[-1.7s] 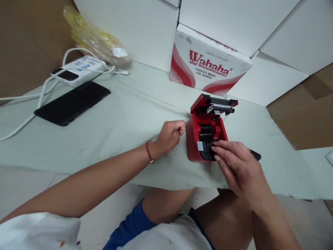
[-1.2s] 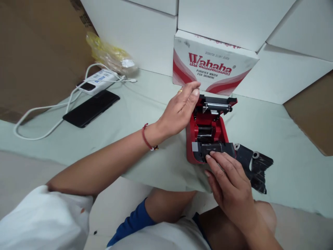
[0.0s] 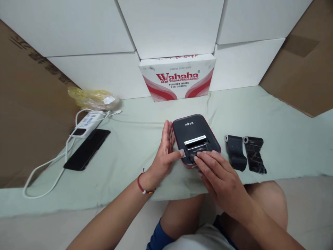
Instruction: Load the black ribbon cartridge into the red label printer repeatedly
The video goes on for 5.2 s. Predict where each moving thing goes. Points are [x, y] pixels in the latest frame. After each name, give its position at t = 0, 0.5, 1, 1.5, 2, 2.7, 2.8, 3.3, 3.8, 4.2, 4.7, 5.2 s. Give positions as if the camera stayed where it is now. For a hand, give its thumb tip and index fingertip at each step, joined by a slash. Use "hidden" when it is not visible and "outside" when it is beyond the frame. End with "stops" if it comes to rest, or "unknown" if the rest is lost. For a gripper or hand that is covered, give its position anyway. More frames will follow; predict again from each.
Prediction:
glossy black ribbon roll: hidden [190, 137] [191, 135] [230, 146] [224, 167] stops
crinkled black ribbon roll: [254, 152] [254, 152] [254, 152] [254, 152] [254, 151] [193, 138] [186, 135] [175, 140] [182, 138] [185, 139] hidden hidden
left hand: [185, 151]/[168, 120] [173, 141]/[165, 122] [173, 133]/[164, 147] [168, 134]/[170, 134] [169, 145]/[170, 147] [170, 145]/[172, 146] [170, 145]/[172, 146] [170, 146]/[172, 146] [165, 135]/[169, 136] [159, 111]/[174, 105] [179, 147]/[189, 136] [165, 163]/[179, 161]
right hand: [205, 172]/[193, 159] [204, 168]/[196, 155] [195, 132]/[191, 133] [229, 137]/[225, 134] [255, 139]/[252, 134] [200, 135]/[192, 130] [195, 133]/[189, 130] [189, 145]/[184, 139] [204, 172]/[192, 157] stops

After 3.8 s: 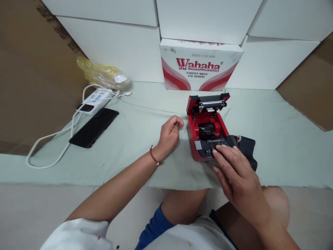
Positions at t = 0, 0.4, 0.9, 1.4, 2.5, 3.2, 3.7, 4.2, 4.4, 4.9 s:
glossy black ribbon roll: [235, 166] [235, 166] [235, 166] [235, 166] [235, 166] [235, 166] [235, 161] [214, 134] [205, 129] [201, 129]
crinkled black ribbon roll: [207, 131] [216, 131] hidden hidden [195, 131] [267, 141] [258, 142] stops
left hand: [179, 125]/[183, 126] [187, 97]/[198, 94] [199, 139]/[208, 129] [183, 153]/[201, 153] [191, 153]/[192, 158] [188, 152]/[192, 158] [189, 152]/[193, 158] [188, 151]/[191, 159] [187, 151]/[192, 159] [189, 151]/[195, 156]
right hand: [218, 168]/[212, 151] [219, 167]/[213, 151] [221, 168]/[214, 151] [220, 168]/[214, 152] [213, 131]/[208, 124] [274, 135]/[269, 130] [233, 143]/[227, 142] [221, 130]/[209, 126] [214, 127]/[204, 125] [203, 129]/[197, 123]

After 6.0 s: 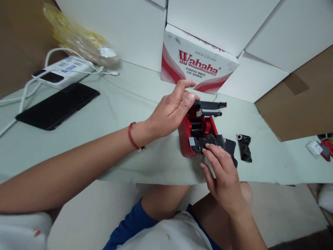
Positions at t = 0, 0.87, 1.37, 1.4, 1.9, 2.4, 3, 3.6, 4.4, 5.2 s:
red and black label printer: [200, 130] [202, 130] [196, 125] [196, 125] [195, 125] [200, 125] [201, 125] [201, 125] [197, 125] [198, 125]
glossy black ribbon roll: [198, 129] [196, 127] [195, 126] [195, 126] [196, 127] [270, 139] [218, 164] stops
matte black ribbon roll: [231, 149] [231, 149] [231, 149] [231, 149] [231, 149] [231, 149] [231, 149] [251, 144] [196, 123] [193, 125]
left hand: [194, 97]/[201, 88] [178, 144]/[194, 144] [184, 150]/[190, 152] [183, 150]/[188, 153] [179, 147]/[182, 154] [179, 147]/[183, 153] [180, 147]/[183, 154] [179, 148]/[183, 155] [178, 148]/[183, 154] [180, 149]/[187, 153]
right hand: [206, 165]/[201, 150] [206, 164]/[202, 149] [208, 131]/[202, 128] [205, 127]/[199, 125] [198, 125]/[195, 122] [272, 134]/[260, 127] [239, 140]/[235, 137] [251, 146]/[244, 138] [201, 125]/[194, 118] [203, 129]/[196, 133]

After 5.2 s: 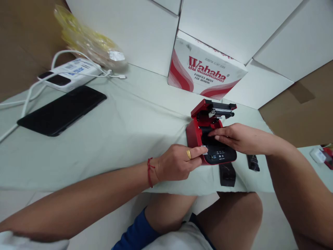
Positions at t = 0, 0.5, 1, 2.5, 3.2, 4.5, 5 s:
red and black label printer: [211, 133] [209, 134] [208, 135] [209, 136] [210, 135] [222, 144] [219, 143]
left hand: [192, 158]/[199, 163] [194, 160]/[198, 164] [196, 161]/[202, 163] [199, 160]/[199, 162] [198, 159]/[201, 163] [213, 146]/[221, 135] [196, 155]/[217, 151]
right hand: [215, 138]/[206, 141] [217, 147]/[215, 153] [218, 143]/[210, 143] [224, 148]/[209, 143] [225, 175]/[221, 160] [221, 182]/[221, 163] [222, 180]/[219, 162]

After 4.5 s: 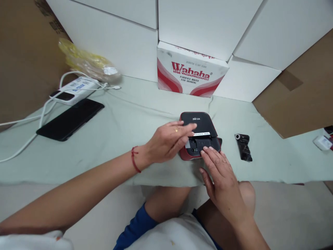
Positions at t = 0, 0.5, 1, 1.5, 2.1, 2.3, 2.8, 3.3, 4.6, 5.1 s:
red and black label printer: [199, 134] [197, 134] [194, 131] [193, 128] [196, 129] [196, 129] [196, 129] [194, 128] stops
matte black ribbon roll: hidden hidden [195, 133] [193, 132] [238, 154] [234, 152] stops
crinkled black ribbon roll: [243, 146] [243, 146] [243, 146] [243, 146] [243, 146] [243, 146] [243, 142] [226, 153] [192, 129] [193, 132]
left hand: [187, 135]/[197, 126] [177, 145]/[191, 139] [176, 145]/[186, 146] [177, 148]/[179, 155] [177, 150]/[184, 154] [177, 149]/[179, 155] [175, 149]/[179, 154] [175, 150]/[182, 154] [177, 151]/[180, 156] [176, 150]/[179, 155]
right hand: [205, 169]/[200, 151] [205, 168]/[200, 151] [205, 165]/[198, 153] [199, 128]/[194, 128] [247, 152]/[236, 148] [241, 142]/[234, 138] [245, 140]/[240, 135] [230, 145]/[221, 140] [197, 130]/[192, 130] [208, 164]/[201, 146]

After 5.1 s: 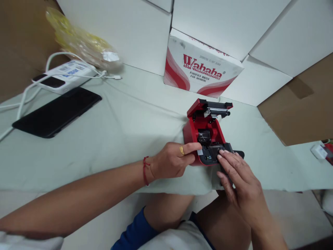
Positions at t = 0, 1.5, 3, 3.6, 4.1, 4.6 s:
glossy black ribbon roll: [227, 173] [227, 173] [227, 173] [228, 165] [234, 143] [202, 128]
crinkled black ribbon roll: [205, 137] hidden [264, 158] [258, 172] [258, 172] hidden
left hand: [187, 157]/[189, 163] [190, 155]/[207, 151] [191, 157]/[193, 163] [189, 157]/[190, 165] [190, 159]/[193, 164] [189, 161]/[195, 164]
right hand: [220, 174]/[217, 156] [215, 175]/[213, 157] [272, 155]/[263, 149] [226, 147]/[218, 141] [239, 138]/[230, 126] [210, 129]/[203, 123]

